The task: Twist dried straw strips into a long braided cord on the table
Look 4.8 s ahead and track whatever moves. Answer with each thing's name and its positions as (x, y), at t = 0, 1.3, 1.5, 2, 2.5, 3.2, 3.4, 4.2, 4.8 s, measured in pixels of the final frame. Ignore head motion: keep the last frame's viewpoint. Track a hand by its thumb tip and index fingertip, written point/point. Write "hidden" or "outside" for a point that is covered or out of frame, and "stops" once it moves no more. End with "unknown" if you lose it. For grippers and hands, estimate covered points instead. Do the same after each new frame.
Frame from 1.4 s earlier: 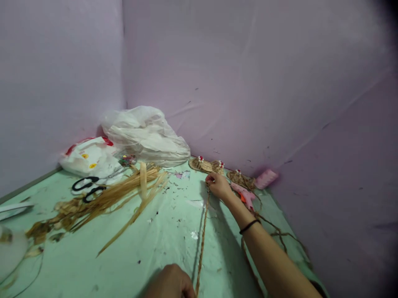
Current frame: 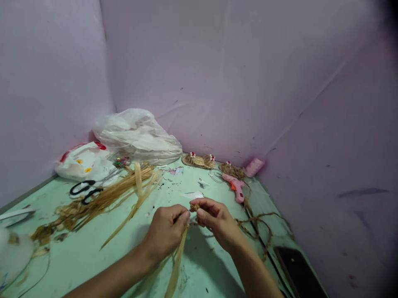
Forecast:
braided straw cord with loose ends: (195, 210) (190, 221) (201, 240) stops
left hand: (189, 213)/(187, 228) (189, 224)/(185, 232) (190, 232)/(187, 240) (191, 231)/(185, 238) (192, 230)/(186, 238) (192, 230)/(186, 238) stops
right hand: (198, 210)/(192, 204) (195, 208)/(195, 213) (212, 177)/(212, 180) (205, 176)/(203, 177) (205, 177)/(203, 178) stops

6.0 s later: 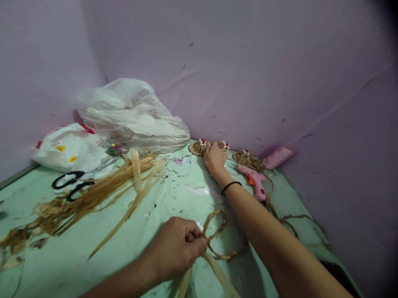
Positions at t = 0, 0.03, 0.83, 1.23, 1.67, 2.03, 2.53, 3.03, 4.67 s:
braided straw cord with loose ends: (213, 252) (213, 253) (214, 254) (216, 257) (215, 257) (220, 256) (213, 244) (208, 254) (197, 282)
left hand: (204, 245)/(198, 254) (203, 245)/(198, 254) (202, 245)/(199, 254) (204, 245)/(199, 254) (204, 246)/(199, 253) (205, 246)/(200, 250) (208, 245)/(203, 234) (197, 252)/(198, 254) (142, 271)/(132, 274)
right hand: (208, 145)/(210, 150) (208, 145)/(210, 150) (210, 167)/(210, 170) (212, 169)/(213, 172) (211, 170)/(210, 173) (227, 182)/(222, 182) (212, 249)/(203, 232) (212, 258)/(210, 249) (244, 246)/(227, 224)

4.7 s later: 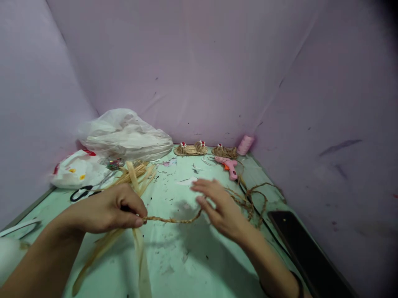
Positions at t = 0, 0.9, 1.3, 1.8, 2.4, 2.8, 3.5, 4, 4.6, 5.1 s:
braided straw cord with loose ends: (174, 221) (185, 206) (191, 207) (183, 209) (187, 210) (190, 209) (194, 173) (192, 168) stops
left hand: (141, 217)/(136, 222) (182, 238)/(188, 238) (177, 213)/(175, 222) (184, 202)/(181, 211) (189, 208)/(184, 217) (189, 210)/(185, 209) (192, 177)/(192, 182) (191, 170)/(189, 173) (189, 173)/(189, 176) (189, 174)/(189, 177)
right hand: (202, 199)/(193, 190) (182, 211)/(182, 208) (196, 197)/(194, 197) (183, 206)/(187, 208) (186, 212)/(184, 211) (192, 211)/(193, 213) (196, 168)/(195, 171) (193, 163)/(193, 165) (198, 170)/(196, 170) (198, 180)/(196, 184)

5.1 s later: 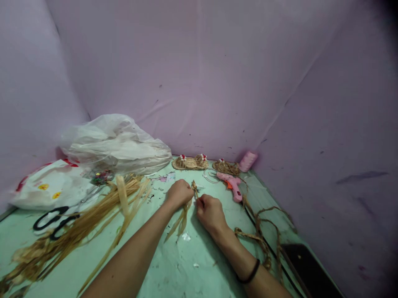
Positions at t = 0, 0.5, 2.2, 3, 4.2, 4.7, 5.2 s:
right hand: (200, 202)/(197, 206) (214, 193)/(212, 196) (192, 196)/(193, 192) (195, 193)/(195, 190) stops

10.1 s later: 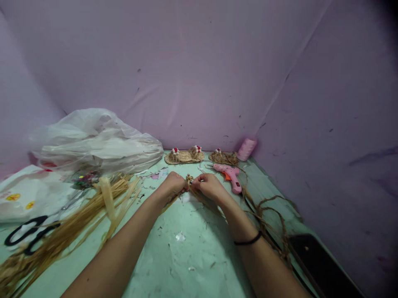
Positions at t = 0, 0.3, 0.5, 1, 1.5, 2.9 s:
right hand: (195, 185)/(194, 187) (193, 186)/(192, 186) (195, 186)/(193, 186) (188, 189)/(188, 192) (188, 185)/(186, 189) (192, 188)/(191, 189)

